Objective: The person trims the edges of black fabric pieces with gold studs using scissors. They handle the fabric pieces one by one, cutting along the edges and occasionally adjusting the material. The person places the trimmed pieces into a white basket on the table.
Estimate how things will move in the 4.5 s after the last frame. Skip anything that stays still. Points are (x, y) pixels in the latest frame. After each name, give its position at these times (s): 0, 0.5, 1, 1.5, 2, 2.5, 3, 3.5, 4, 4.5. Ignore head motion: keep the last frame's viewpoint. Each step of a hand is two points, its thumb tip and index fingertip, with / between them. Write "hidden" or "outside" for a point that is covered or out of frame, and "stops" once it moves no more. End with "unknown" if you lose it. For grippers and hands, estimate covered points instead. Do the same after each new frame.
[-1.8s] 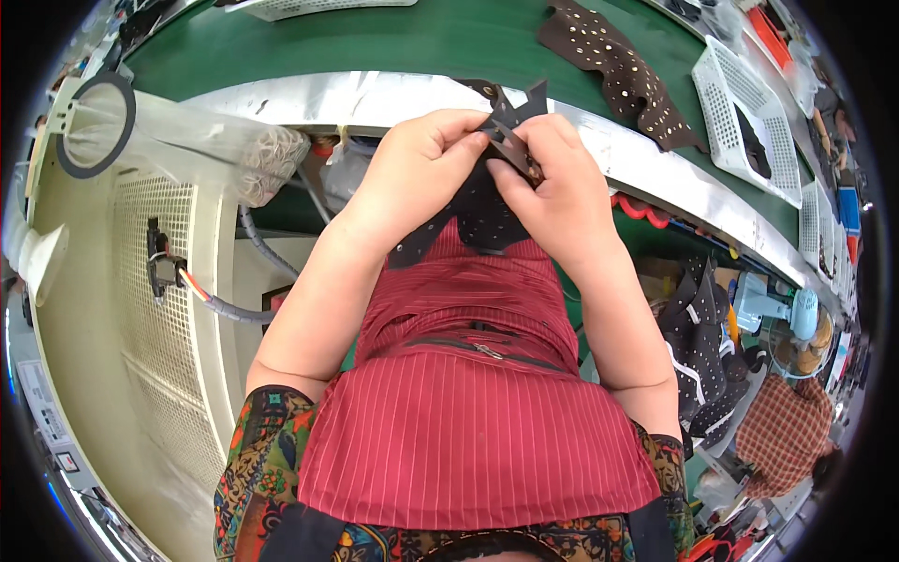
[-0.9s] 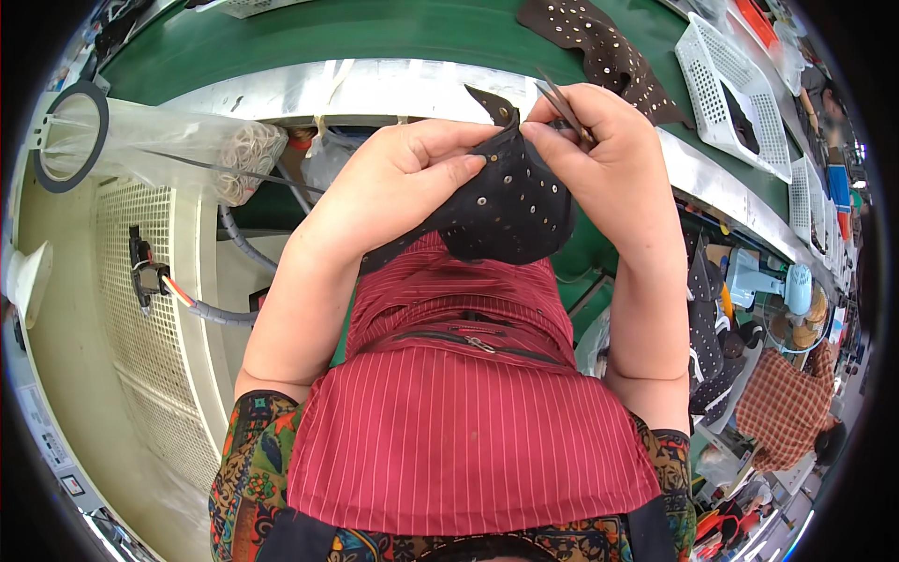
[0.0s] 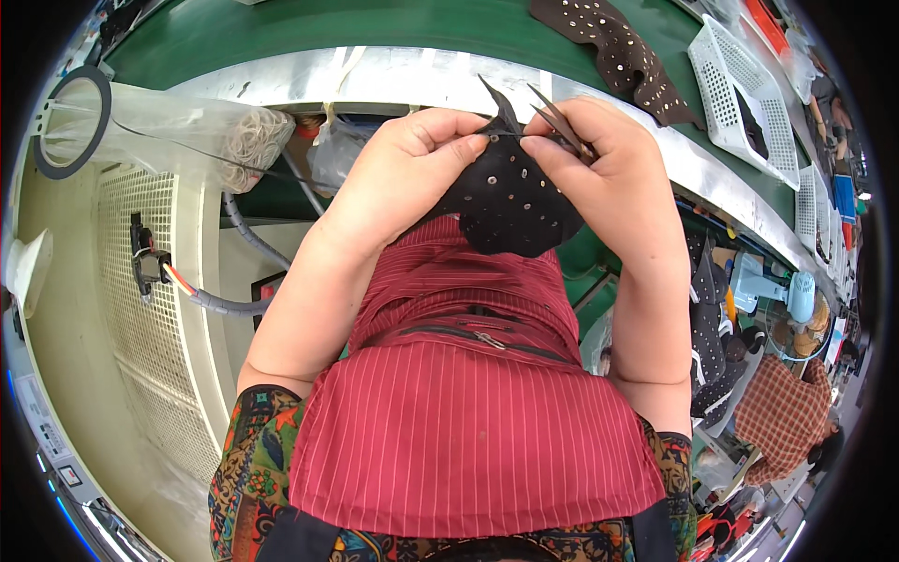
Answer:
small metal thread scissors: (563, 126) (560, 105) (558, 125) (580, 101) (568, 101) (541, 118) (545, 108) (548, 158) (567, 247) (563, 112)
black and brown studded fabric piece: (508, 197) (520, 205) (515, 201) (515, 197) (519, 199) (515, 204) (510, 201) (482, 192) (471, 121) (498, 188)
long thin black tape strip: (292, 177) (300, 176) (302, 174) (307, 173) (310, 171) (310, 170) (311, 172) (294, 171) (274, 145) (288, 161)
left hand: (488, 145)/(495, 130) (497, 157)/(509, 133) (487, 148)/(493, 140) (479, 148)/(493, 124) (481, 156)/(499, 130) (492, 152)/(495, 140) (488, 152)/(495, 131) (471, 115)/(475, 112) (403, 78)/(404, 71) (480, 112)/(491, 93)
right hand: (538, 146)/(554, 136) (539, 128)/(548, 119) (537, 148)/(547, 142) (555, 120)/(565, 116) (548, 116)/(559, 114) (524, 134)/(538, 132) (533, 127)/(542, 116) (508, 180)/(509, 150) (556, 268)/(556, 238) (529, 114)/(503, 134)

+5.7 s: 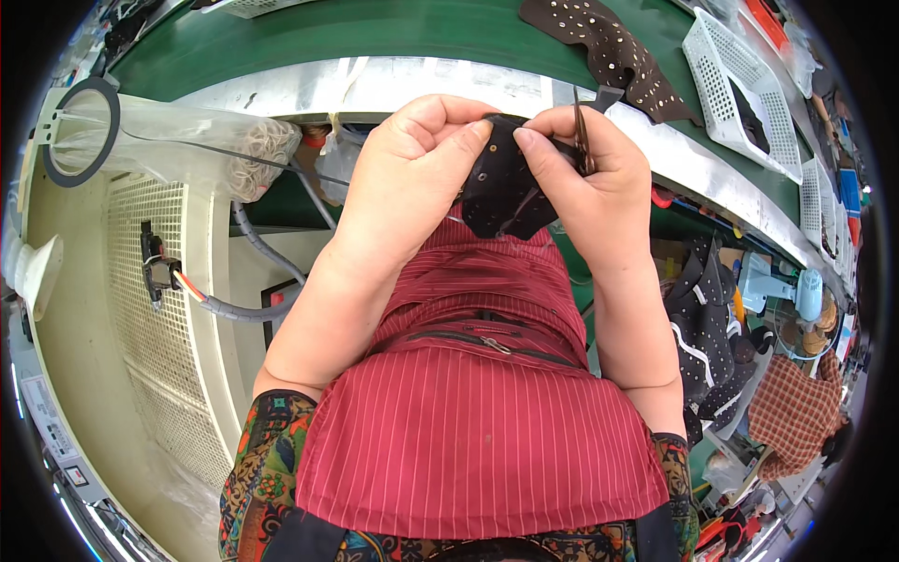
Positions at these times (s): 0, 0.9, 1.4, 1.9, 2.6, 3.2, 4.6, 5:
small metal thread scissors: (582, 135) (585, 145) (586, 126) (531, 149) (565, 166) (620, 145) (577, 143) (558, 144)
black and brown studded fabric piece: (500, 180) (501, 170) (502, 170) (501, 199) (485, 184) (505, 183) (482, 191) (485, 201)
long thin black tape strip: (298, 170) (304, 169) (308, 166) (298, 163) (286, 183) (294, 169) (279, 160) (282, 167)
left hand: (482, 124)/(495, 115) (468, 115)/(470, 110) (460, 118)/(462, 116) (476, 159)/(484, 137) (460, 153)/(486, 116) (459, 158)/(483, 115) (429, 162)/(459, 126) (461, 188)/(473, 163)
right hand: (523, 142)/(535, 137) (534, 146)/(545, 144) (534, 137)/(544, 136) (513, 164)/(521, 156) (529, 177)/(531, 145) (573, 151)/(581, 147) (551, 163)/(537, 150) (539, 173)/(526, 165)

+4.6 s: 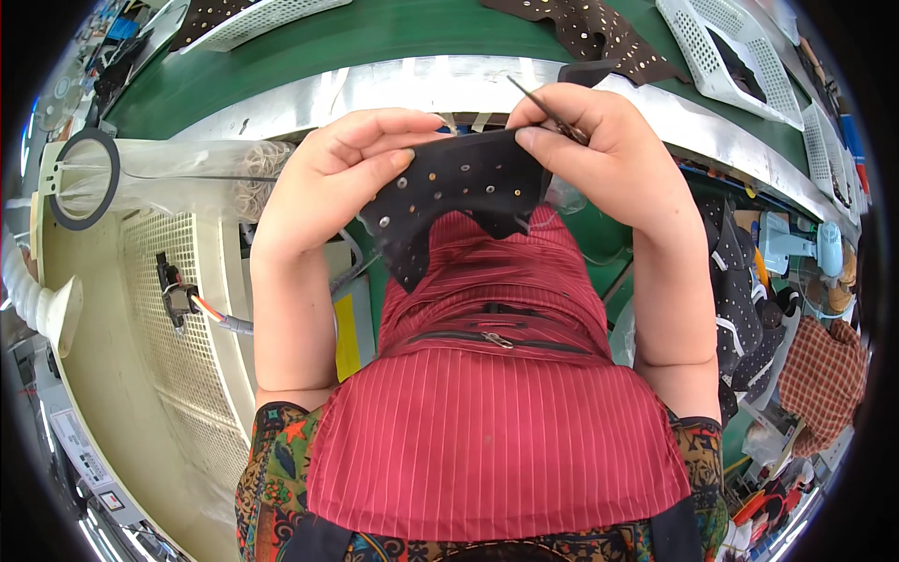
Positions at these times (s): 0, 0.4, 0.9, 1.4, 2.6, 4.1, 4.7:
small metal thread scissors: (555, 117) (535, 121) (553, 115) (530, 177) (551, 98) (558, 230) (565, 210)
black and brown studded fabric piece: (466, 180) (471, 189) (489, 205) (473, 202) (483, 188) (429, 146) (435, 160)
long thin black tape strip: (267, 178) (272, 185) (281, 201) (277, 199) (289, 197) (257, 198) (273, 211)
left hand: (410, 159)/(435, 120) (447, 180)/(457, 154) (472, 198)/(500, 163) (467, 178)/(490, 139) (468, 184)/(492, 145) (380, 135)/(377, 132) (381, 145)/(375, 143)
right hand: (531, 141)/(517, 131) (519, 153)/(507, 147) (516, 146)/(506, 113) (515, 177)/(515, 159) (518, 134)/(527, 131) (514, 231)/(510, 184) (531, 225)/(527, 190)

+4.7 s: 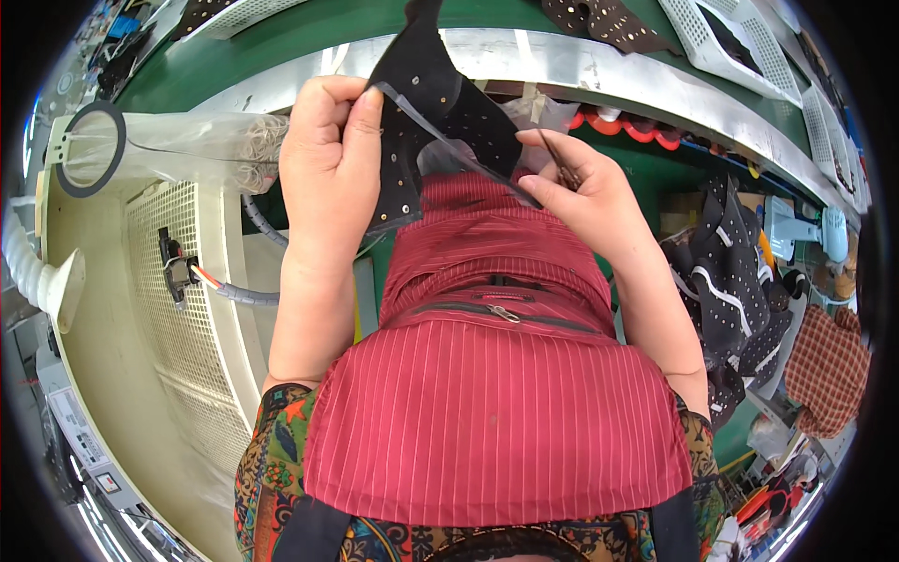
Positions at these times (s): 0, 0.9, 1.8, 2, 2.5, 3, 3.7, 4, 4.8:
small metal thread scissors: (562, 166) (539, 120) (534, 106) (532, 102) (697, 195) (688, 164) (539, 123) (566, 98) (565, 64)
black and brown studded fabric piece: (428, 110) (468, 145) (462, 141) (465, 137) (359, 133) (420, 114) (448, 134) (470, 149) (497, 163)
long thin black tape strip: (270, 163) (307, 151) (301, 147) (295, 145) (369, 100) (277, 148) (276, 145) (285, 150) (307, 142)
left hand: (376, 96)/(369, 95) (450, 106)/(448, 97) (454, 85)/(451, 87) (453, 88)/(450, 90) (299, 100)/(302, 100) (383, 82)/(385, 83) (425, 102)/(428, 97) (454, 119)/(470, 97) (481, 145)/(501, 112)
right hand: (528, 180)/(523, 148) (488, 131)/(481, 121) (485, 115)/(496, 98) (486, 117)/(497, 111) (672, 188)/(673, 193) (663, 155)/(667, 138) (493, 139)/(497, 111) (529, 113)/(527, 83) (525, 98)/(535, 93)

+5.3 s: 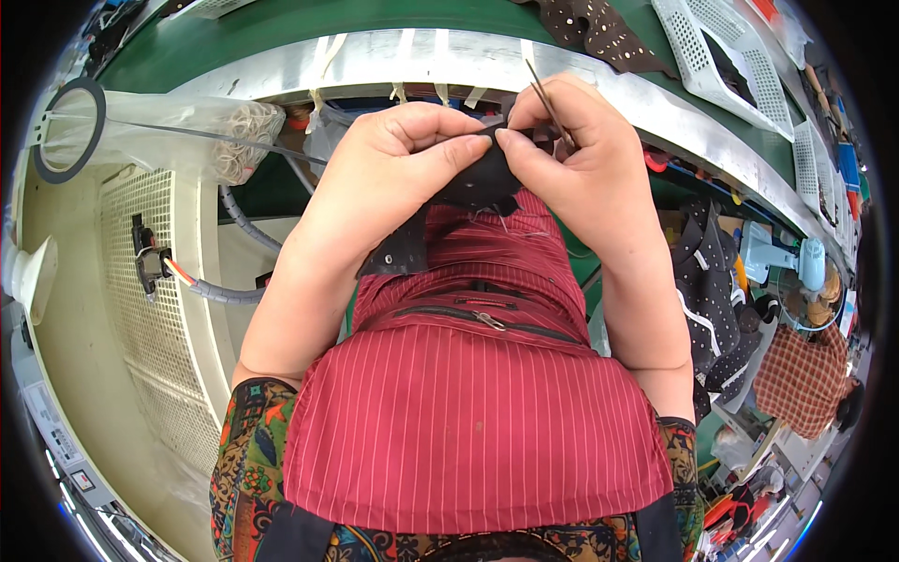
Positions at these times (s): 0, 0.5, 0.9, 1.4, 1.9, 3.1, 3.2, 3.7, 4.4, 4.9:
small metal thread scissors: (553, 112) (587, 87) (572, 103) (554, 115) (538, 126) (626, 135) (586, 139) (656, 163) (614, 253) (659, 284)
black and brown studded fabric piece: (480, 176) (491, 159) (492, 169) (463, 153) (481, 163) (489, 157) (512, 168) (521, 165) (604, 279) (602, 268)
long thin black tape strip: (298, 153) (284, 148) (283, 156) (273, 165) (270, 168) (239, 168) (264, 160) (351, 141) (328, 119) hidden
left hand: (475, 149)/(480, 130) (480, 140)/(484, 130) (487, 139)/(492, 119) (462, 115)/(462, 106) (478, 128)/(480, 121) (482, 137)/(480, 129) (493, 145)/(491, 137) (418, 195)/(427, 184) (561, 236)/(577, 217) (473, 196)/(484, 190)
right hand: (516, 140)/(527, 129) (531, 112)/(542, 112) (520, 120)/(534, 117) (572, 132)/(563, 101) (531, 151)/(534, 105) (565, 156)/(569, 124) (527, 154)/(537, 135) (598, 144)/(608, 142) (611, 259)/(623, 220) (649, 278)/(665, 264)

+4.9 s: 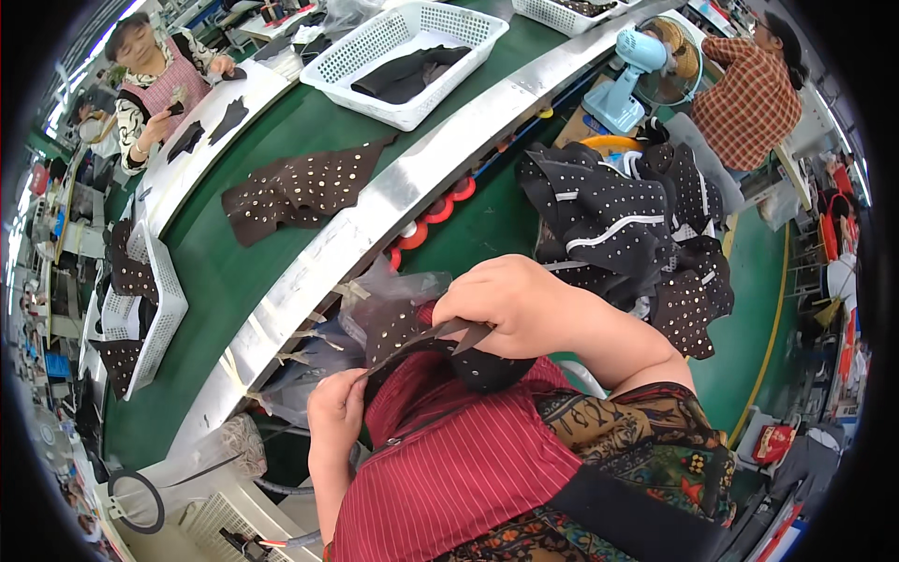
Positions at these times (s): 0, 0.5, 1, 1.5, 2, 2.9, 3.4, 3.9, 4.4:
small metal thread scissors: (465, 333) (595, 228) (692, 135) (706, 243) (621, 210) (303, 156) (257, 189) (330, 168) (377, 178)
black and brown studded fabric piece: (447, 351) (465, 330) (561, 202) (632, 211) (607, 215) hidden hidden hidden hidden
brown and black studded fabric piece: (302, 190) (302, 190) (302, 190) (302, 190) (302, 190) (273, 216) (294, 320) (296, 272) (334, 249)
long thin black tape strip: hidden hidden hidden (310, 395) (306, 404) (260, 435) (260, 435) (260, 435) hidden
left hand: (362, 382)/(364, 373) (398, 364)/(395, 355) (322, 357)/(317, 342) (371, 365)/(372, 357) (378, 393)/(376, 385) (347, 393)/(328, 382) (279, 341)/(255, 318) (199, 293)/(191, 286) (301, 332)/(281, 313)
right hand: (458, 336)/(449, 322) (521, 302)/(516, 291) (653, 133)/(652, 132) (688, 238)/(693, 241) (439, 190)/(437, 182) (295, 169)/(308, 161) (274, 239)/(280, 240) (329, 197)/(339, 195) (369, 191)/(381, 173)

